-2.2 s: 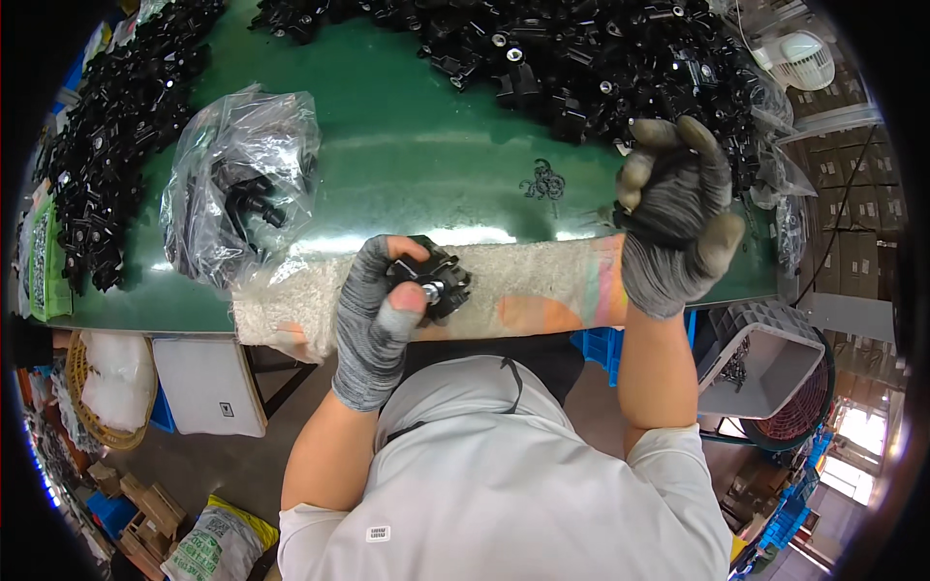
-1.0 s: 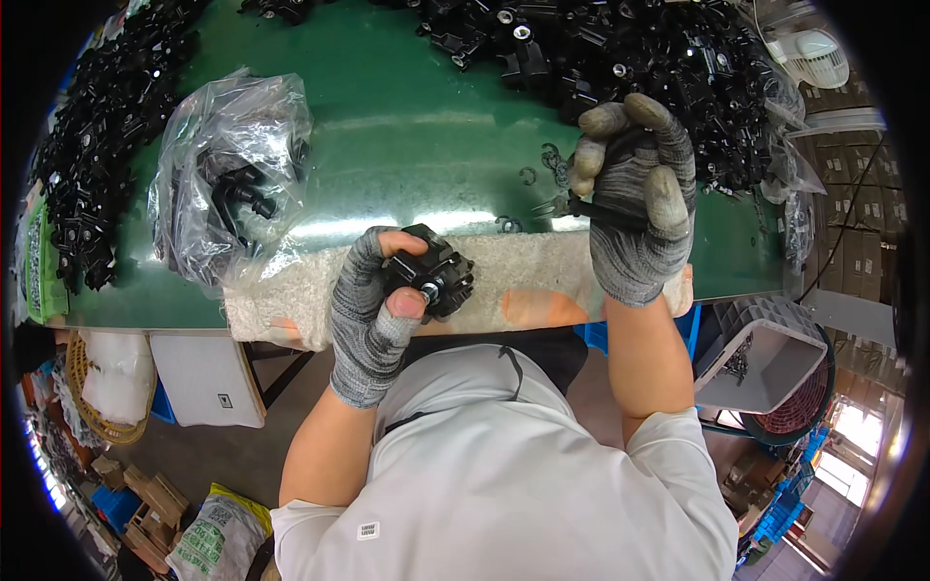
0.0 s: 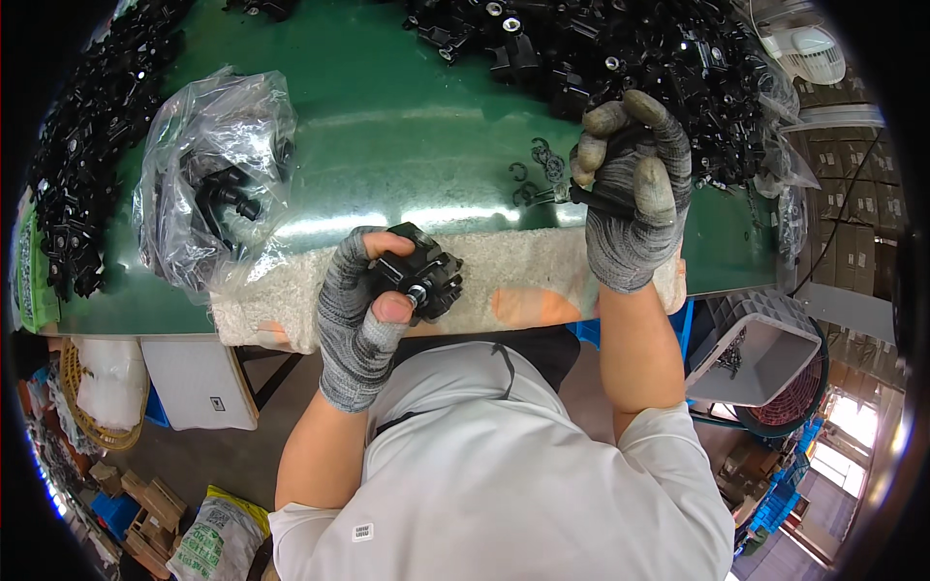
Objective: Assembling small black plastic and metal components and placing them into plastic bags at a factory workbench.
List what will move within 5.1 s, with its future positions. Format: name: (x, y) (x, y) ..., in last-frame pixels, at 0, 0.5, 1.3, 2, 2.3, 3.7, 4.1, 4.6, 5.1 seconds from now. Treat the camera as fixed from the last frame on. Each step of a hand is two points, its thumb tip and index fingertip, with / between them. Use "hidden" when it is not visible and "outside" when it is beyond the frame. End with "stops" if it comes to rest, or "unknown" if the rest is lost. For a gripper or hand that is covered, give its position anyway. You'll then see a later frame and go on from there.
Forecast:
black plastic assembly with metal pin: (420, 273) (418, 275) (420, 277) (453, 257) (468, 249) (479, 256) (381, 285) (403, 274) (384, 277)
black-handled snap ring pliers: (584, 195) (598, 180) (584, 181) (627, 238) (539, 267) (485, 312) hidden hidden hidden
small black retaining ring: hidden (532, 192) (529, 189) (539, 259) hidden hidden hidden hidden hidden
left hand: (403, 311)/(398, 242) (400, 314)/(394, 245) (408, 317)/(403, 245) (455, 287)/(444, 218) (464, 280)/(458, 213) (486, 290)/(464, 222) (403, 315)/(374, 244) (410, 307)/(384, 237) (403, 306)/(379, 238)
right hand: (652, 165)/(640, 94) (688, 142)/(671, 106) (653, 147)/(675, 106) (803, 222)/(772, 78) (785, 210)/outside (679, 453)/(634, 56) (248, 180)/(250, 158) (255, 159)/(270, 134) (261, 161)/(267, 148)

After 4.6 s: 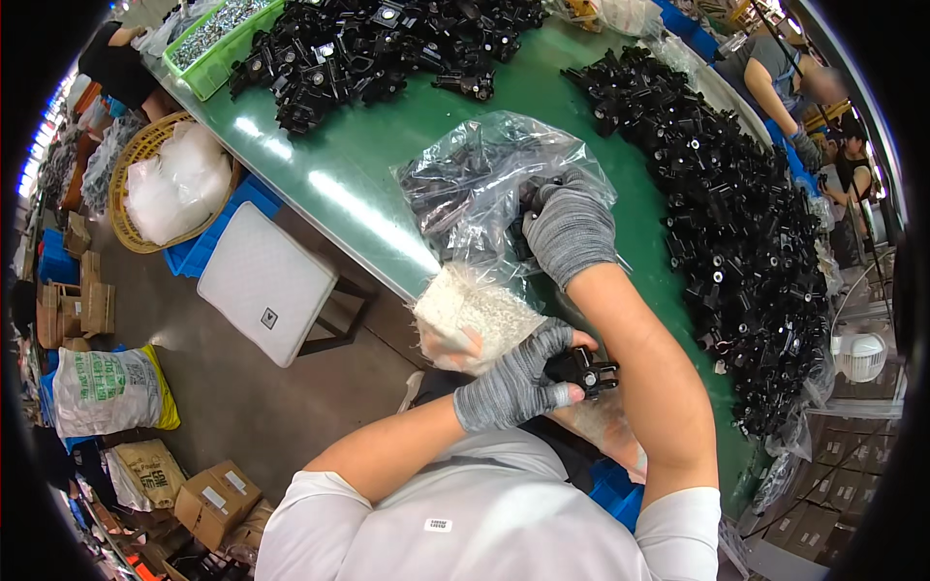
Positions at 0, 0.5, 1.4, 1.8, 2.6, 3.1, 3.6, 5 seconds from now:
black-handled snap ring pliers: hidden hidden hidden (686, 380) (690, 385) (693, 388) (683, 383) (700, 405)
left hand: (578, 394)/(584, 343) (578, 391)/(581, 340) (616, 361)/(603, 344) (611, 364)/(602, 344) (583, 379)/(605, 339) (616, 376)/(607, 346) (608, 372)/(603, 346) (600, 385)/(597, 346)
right hand: (522, 214)/(538, 206) (555, 233)/(563, 229) (721, 415)/(735, 344) (781, 361)/(754, 286) (709, 415)/(702, 290) (787, 405)/(779, 304) (789, 365)/(762, 281) (792, 429)/(790, 330)

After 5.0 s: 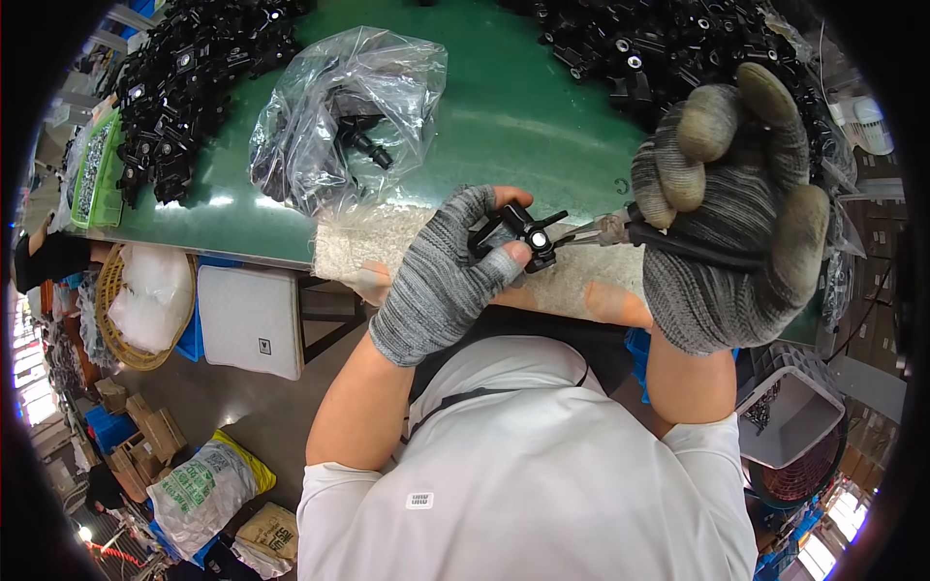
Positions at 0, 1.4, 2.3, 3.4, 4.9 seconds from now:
black-handled snap ring pliers: (634, 227) (697, 178) hidden hidden hidden
slim metal hand tool: hidden hidden hidden (766, 232) (709, 199)
left hand: (532, 249)/(519, 204) (224, 42)/(203, 36) (460, 230)/(458, 204) (472, 256)/(492, 192) (529, 269)/(510, 195)
right hand: (838, 227)/(732, 37) (721, 157)/(722, 102) outside (773, 254)/(778, 232) (735, 233)/(744, 220)

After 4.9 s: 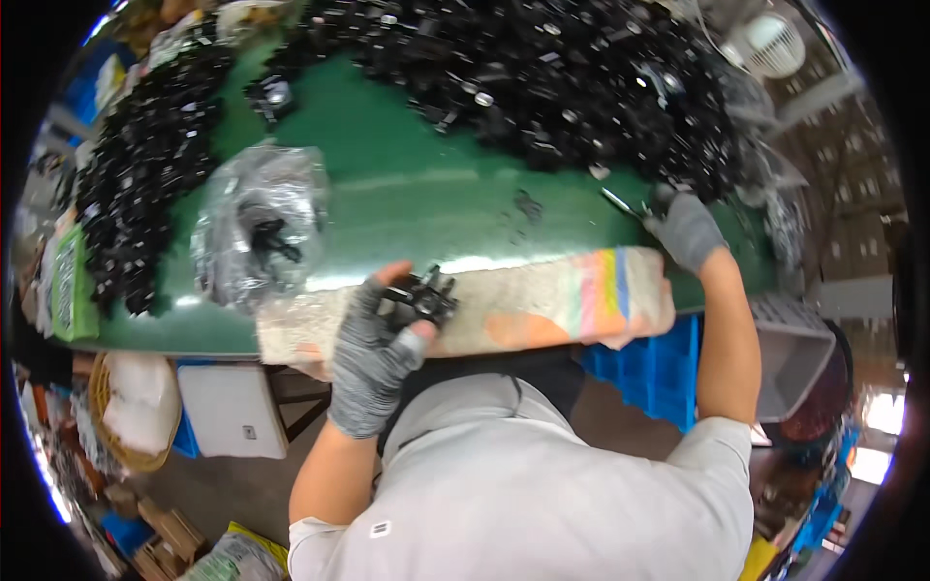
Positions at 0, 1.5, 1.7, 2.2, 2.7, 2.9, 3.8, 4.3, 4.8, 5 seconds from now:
black-handled snap ring pliers: hidden (557, 232) (558, 232) (559, 220) (574, 225) (551, 238) (479, 287) (449, 302) hidden hidden
black plastic assembly with metal pin: (421, 299) (430, 308) (429, 310) (429, 302) (449, 301) (460, 290) (469, 295) (469, 292) (406, 314) (417, 317)
small black retaining ring: hidden (517, 240) (517, 240) (517, 230) (497, 252) (485, 266) hidden hidden hidden hidden
left hand: (431, 326)/(407, 266) (412, 302)/(422, 284) (409, 305)/(420, 284) (411, 302)/(419, 278) (444, 319)/(441, 274) (458, 307)/(453, 257) (474, 309)/(468, 263) (479, 311)/(467, 265) (421, 335)/(405, 284) (428, 339)/(412, 287)
right hand: (655, 228)/(663, 211) (614, 206)/(595, 150) (614, 201)/(596, 148) (607, 178)/(615, 143) (616, 188)/(601, 145) (649, 165)/(602, 91) (563, 196)/(497, 111) (520, 275)/(473, 168) (311, 241)/(312, 218) (286, 240)/(297, 213)

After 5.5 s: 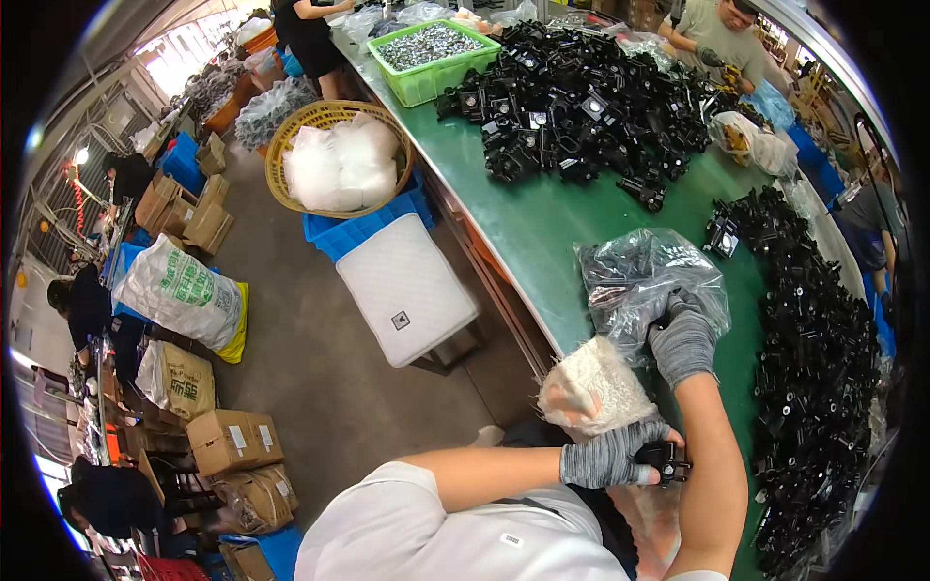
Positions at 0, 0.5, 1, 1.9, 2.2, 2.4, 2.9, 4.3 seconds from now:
left hand: (660, 482)/(679, 443) (655, 481)/(672, 442) (655, 484)/(676, 444) (639, 483)/(658, 442) (652, 483)/(674, 444) (655, 480)/(675, 440) (659, 478)/(675, 442) (689, 460)/(684, 446)
right hand: (654, 325)/(670, 299) (646, 321)/(658, 308) (660, 347)/(675, 343) (655, 350)/(650, 332) (666, 354)/(660, 337) (675, 337)/(678, 330) (686, 340)/(690, 339) (803, 478)/(803, 420)

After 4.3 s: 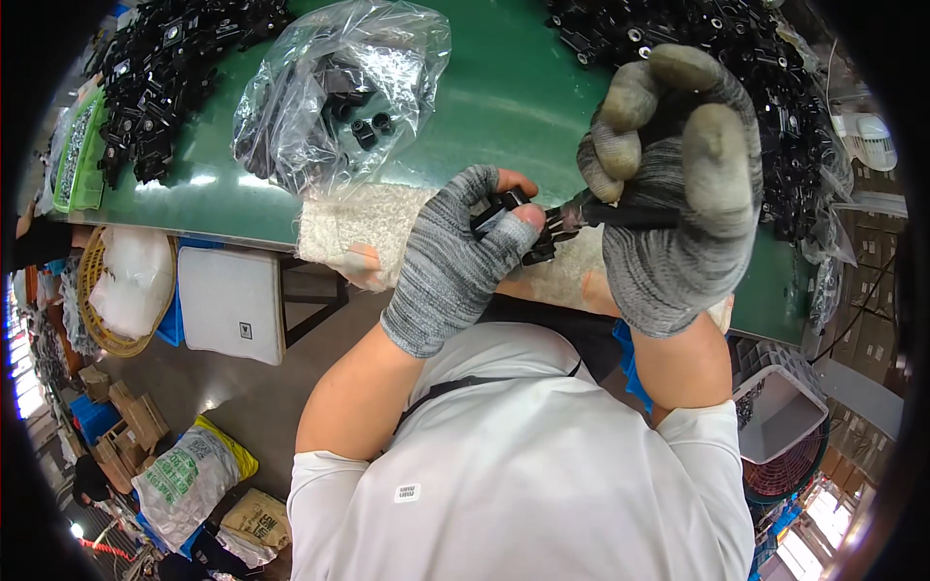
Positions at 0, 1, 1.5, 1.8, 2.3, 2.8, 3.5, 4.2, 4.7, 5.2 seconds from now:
black-handled snap ring pliers: (596, 211) (648, 222) (620, 212) (624, 219) (665, 242) (614, 240) (691, 205) hidden hidden hidden
black plastic assembly with metal pin: outside outside outside outside outside outside outside outside outside (453, 138)
left hand: (539, 213)/(526, 194) (548, 230)/(537, 196) (548, 240)/(531, 198) (549, 250)/(535, 199) (529, 257)/(518, 203) (526, 260)/(518, 201) unknown
right hand: (770, 138)/(657, 21) (844, 243)/(764, 39) (791, 128)/(680, 17) (779, 135)/(691, 35) (829, 266)/(756, 61) (715, 212)/(678, 70) (738, 197)/(728, 117) outside outside (499, 144)/(457, 107)

